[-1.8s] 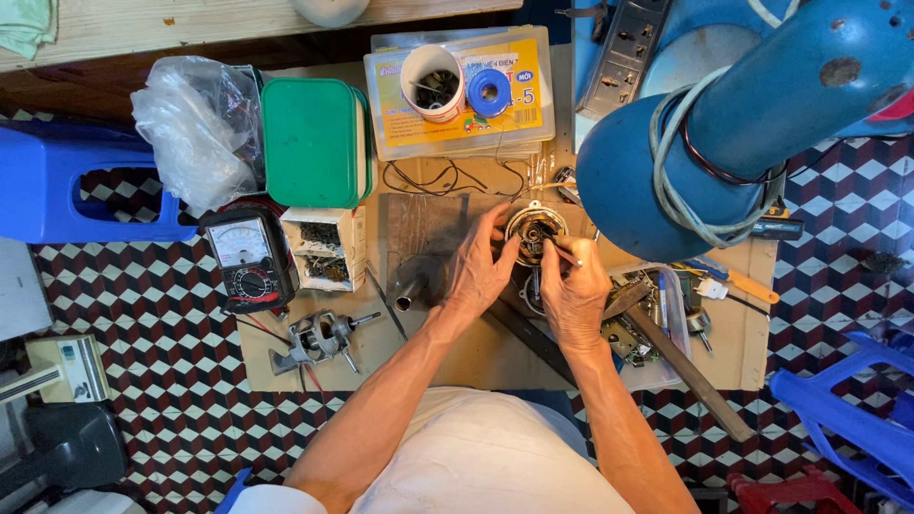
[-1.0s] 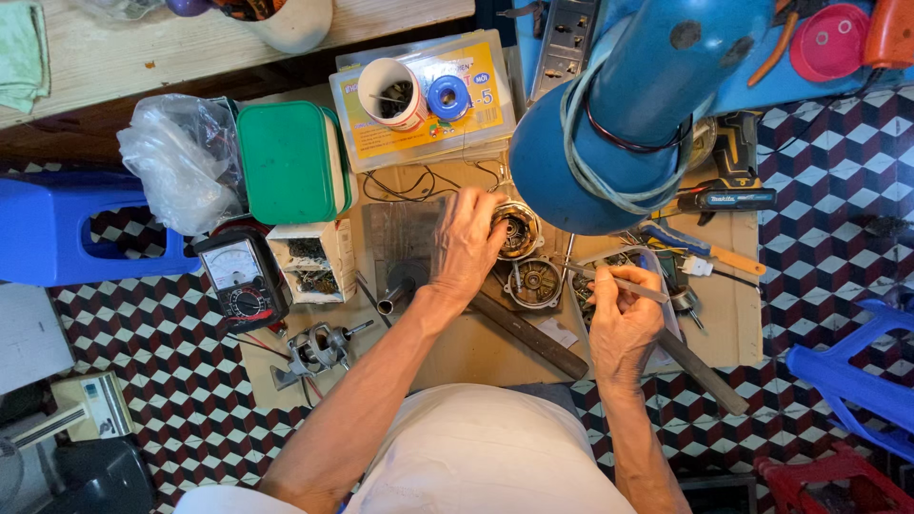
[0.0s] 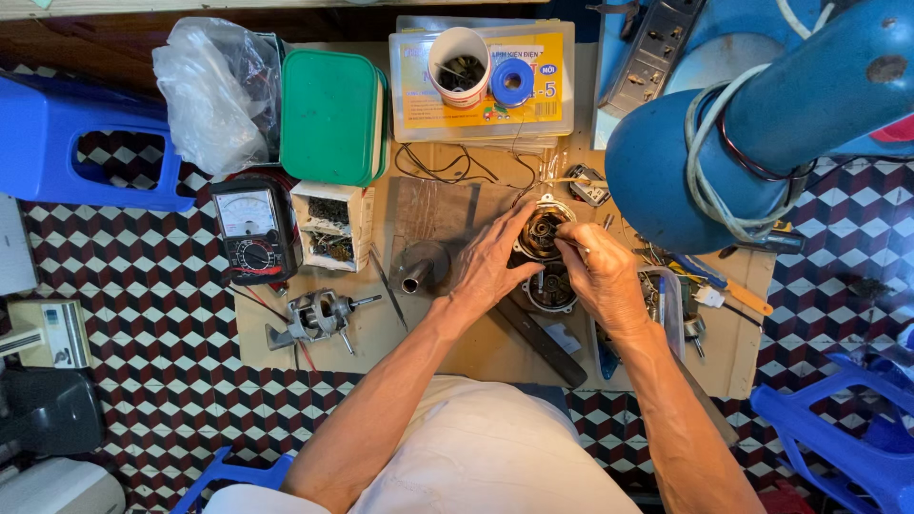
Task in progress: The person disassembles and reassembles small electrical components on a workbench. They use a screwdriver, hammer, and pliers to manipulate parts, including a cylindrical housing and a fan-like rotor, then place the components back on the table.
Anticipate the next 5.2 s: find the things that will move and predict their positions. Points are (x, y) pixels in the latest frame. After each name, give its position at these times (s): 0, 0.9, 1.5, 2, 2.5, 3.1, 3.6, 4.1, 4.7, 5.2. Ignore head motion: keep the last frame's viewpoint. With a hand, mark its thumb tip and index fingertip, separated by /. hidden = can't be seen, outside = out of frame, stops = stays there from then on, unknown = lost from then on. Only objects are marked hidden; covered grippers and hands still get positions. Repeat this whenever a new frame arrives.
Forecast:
metal tweezers: (568, 243) (567, 238) (567, 235) (567, 237) (564, 240) (582, 238) (647, 315) (648, 276) hidden hidden
left hand: (538, 273)/(528, 201) (538, 274)/(526, 204) (537, 266)/(525, 205) (537, 266)/(525, 206) (535, 266)/(526, 205) (537, 268)/(525, 206) (533, 267)/(523, 207) (498, 263)/(496, 229) (463, 327)/(456, 319) (491, 272)/(495, 270)
right hand: (558, 243)/(564, 234) (551, 238)/(559, 232) (553, 231)/(561, 231) (555, 234)/(560, 231) (552, 239)/(556, 235) (566, 233)/(577, 229) (675, 300)/(670, 299) (663, 273)/(684, 266) (561, 374)/(569, 355) (550, 408)/(560, 392)

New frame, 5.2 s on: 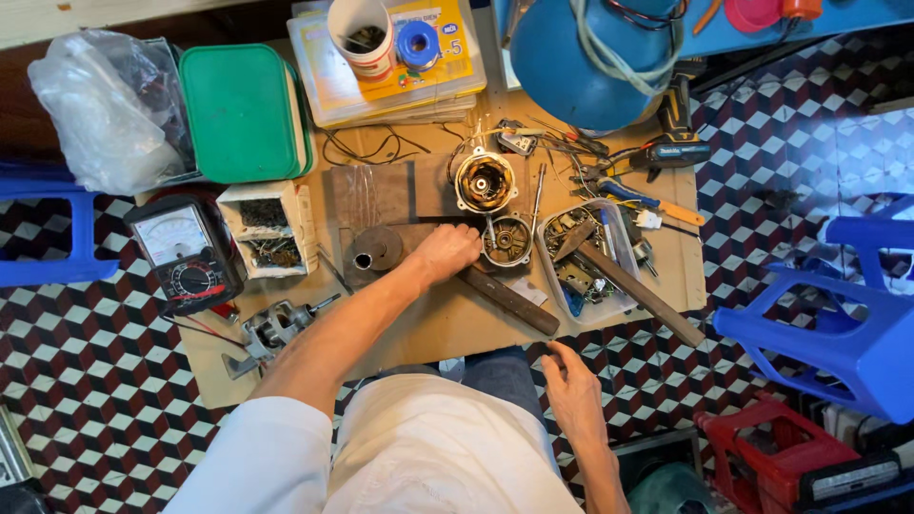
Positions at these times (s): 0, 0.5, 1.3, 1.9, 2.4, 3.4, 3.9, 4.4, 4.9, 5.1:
hammer with lighter wooden handle: (631, 286) (655, 292) (677, 277) (671, 294) (665, 292) (688, 252) (647, 200) (624, 201) (614, 199) (613, 200)
left hand: (465, 251)/(468, 249) (460, 260)/(459, 258) (501, 179)/(502, 166) (503, 182)/(504, 169) stops
right hand: (547, 357)/(553, 343) (624, 296)/(639, 275) (617, 286)/(633, 271) (599, 300)/(602, 295) (594, 301)/(596, 297) (590, 271)/(599, 250) (560, 227)/(574, 189) (548, 226)/(558, 184) stops

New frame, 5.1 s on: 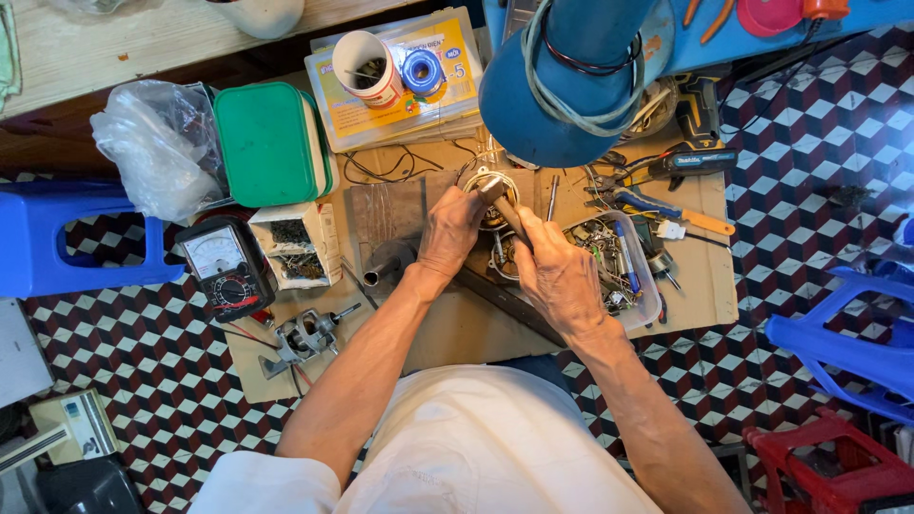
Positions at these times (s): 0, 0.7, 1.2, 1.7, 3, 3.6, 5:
hammer with lighter wooden handle: (524, 237) (523, 240) (526, 237) (543, 237) (542, 238) (540, 237) (537, 232)
left hand: (483, 203)/(491, 186) (482, 207)/(490, 190) (483, 208)/(486, 202) (482, 208)/(489, 194) (485, 205)/(488, 193) (483, 207)/(490, 192) (484, 208)/(484, 206)
right hand: (520, 243)/(521, 203) (517, 245)/(521, 207) (524, 248)/(529, 215) (534, 244)/(544, 215) stops

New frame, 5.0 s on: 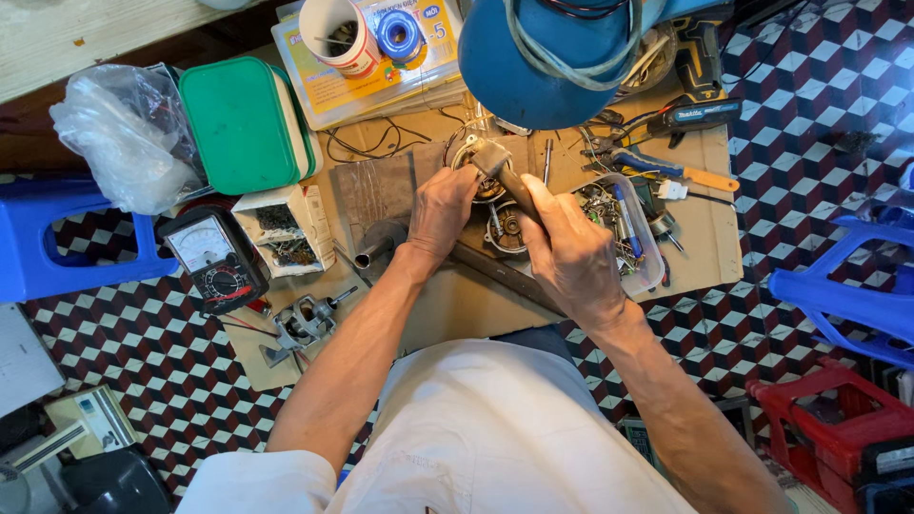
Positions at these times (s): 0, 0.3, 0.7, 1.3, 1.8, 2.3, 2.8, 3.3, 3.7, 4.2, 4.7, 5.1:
cylindrical motor housing with copper windings: (481, 168) (481, 168) (481, 168) (481, 168) (481, 168) (481, 168) (481, 168) (481, 168) (468, 171) (505, 173) (524, 175) (522, 181)
hammer with lighter wooden handle: (528, 206) (525, 211) (526, 210) (519, 222) (521, 215) (521, 223) (586, 234) (620, 262) (620, 274) stops
thin metal punch: hidden hidden hidden hidden hidden hidden (450, 147) (413, 168) (414, 172) (449, 196) (481, 182) (480, 179)
left hand: (474, 182)/(473, 180) (472, 183)/(475, 177) (472, 183)/(477, 173) (472, 182)/(475, 181) (475, 184)/(474, 182) (472, 187)/(477, 180) (459, 172)/(459, 160) (422, 177)/(417, 173) (425, 187)/(423, 180) (451, 198)/(464, 188) (492, 189)/(485, 167) (495, 185)/(485, 167)
right hand: (525, 223)/(530, 183) (521, 224)/(526, 185) (523, 224)/(529, 187) (513, 227)/(517, 192) (518, 228)/(524, 193) (516, 228)/(522, 194) (574, 236)/(587, 209) (586, 247)/(620, 219) (446, 201)/(492, 134) (533, 163)/(520, 151) (562, 161)/(526, 159) (556, 164)/(515, 169)

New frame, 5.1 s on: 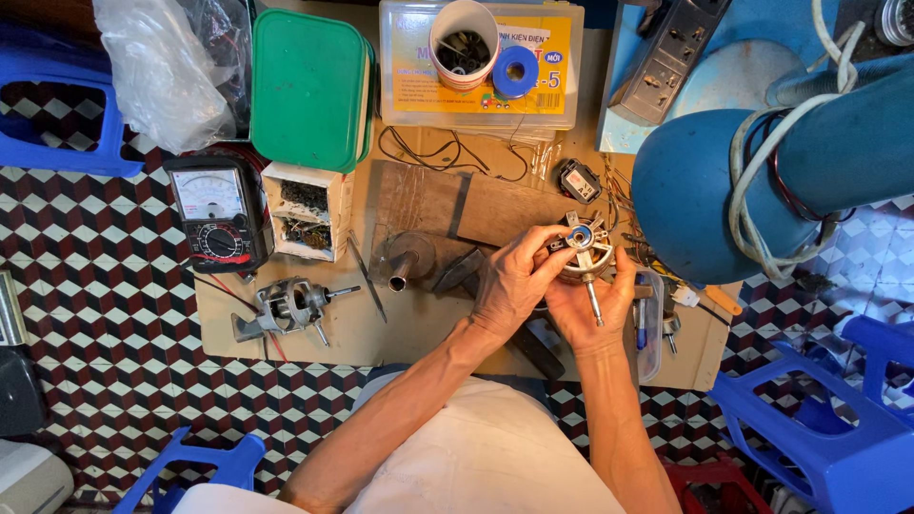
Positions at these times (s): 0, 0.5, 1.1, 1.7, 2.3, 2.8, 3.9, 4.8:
cylindrical motor housing with copper windings: (586, 250) (577, 247) (572, 246) (549, 225) (551, 216) stops
hammer with lighter wooden handle: (633, 358) (633, 358) (633, 358) (633, 358) (631, 339) (625, 339) (602, 342) (606, 300)
thin metal punch: (557, 243) (546, 230) (538, 229) (451, 233) (519, 205) (550, 214) stops
left hand: (571, 256)/(565, 232) (559, 237)/(557, 219) (550, 234)/(545, 217) (435, 221)/(446, 212) (528, 215)/(525, 195) (554, 218)/(558, 207) (541, 221)/(547, 204) (539, 219)/(548, 206)
right hand: (625, 247)/(578, 231) (625, 240)/(575, 228) (620, 238)/(571, 227) (512, 235)/(583, 205) (617, 334)/(652, 329) (620, 331)/(621, 335) (592, 344)/(589, 338) (602, 312)/(622, 286)

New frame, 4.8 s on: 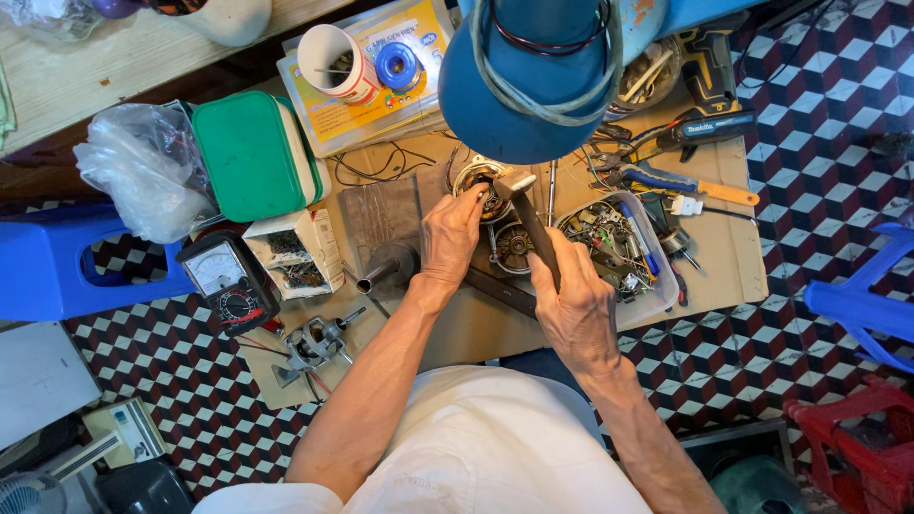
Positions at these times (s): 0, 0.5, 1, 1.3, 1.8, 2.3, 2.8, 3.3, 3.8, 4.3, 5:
cylindrical motor housing with copper windings: (483, 188) (483, 188) (483, 188) (483, 188) (483, 188) (486, 191) (489, 184) (498, 186) (501, 189) (500, 188) (485, 197)
hammer with lighter wooden handle: (544, 246) (522, 244) (528, 239) (605, 273) (627, 289) (621, 290) (630, 291) stops
left hand: (480, 198)/(483, 183) (480, 204)/(484, 192) (479, 204)/(483, 189) (472, 196)/(473, 181) (445, 208)/(437, 216) (493, 225)/(504, 195) (488, 234)/(486, 175) (484, 220)/(487, 176) (485, 216)/(497, 163) (493, 231)/(494, 168) (436, 247)/(430, 236)
right hand: (535, 256)/(544, 226) (516, 258)/(523, 223) (521, 253)/(526, 222) (587, 278)/(608, 252) (605, 291)/(629, 270) (583, 275)/(599, 255) (503, 226)/(526, 184) (499, 198)/(518, 172) (500, 196)/(523, 166) (502, 198)/(522, 169) (461, 222)/(506, 160)

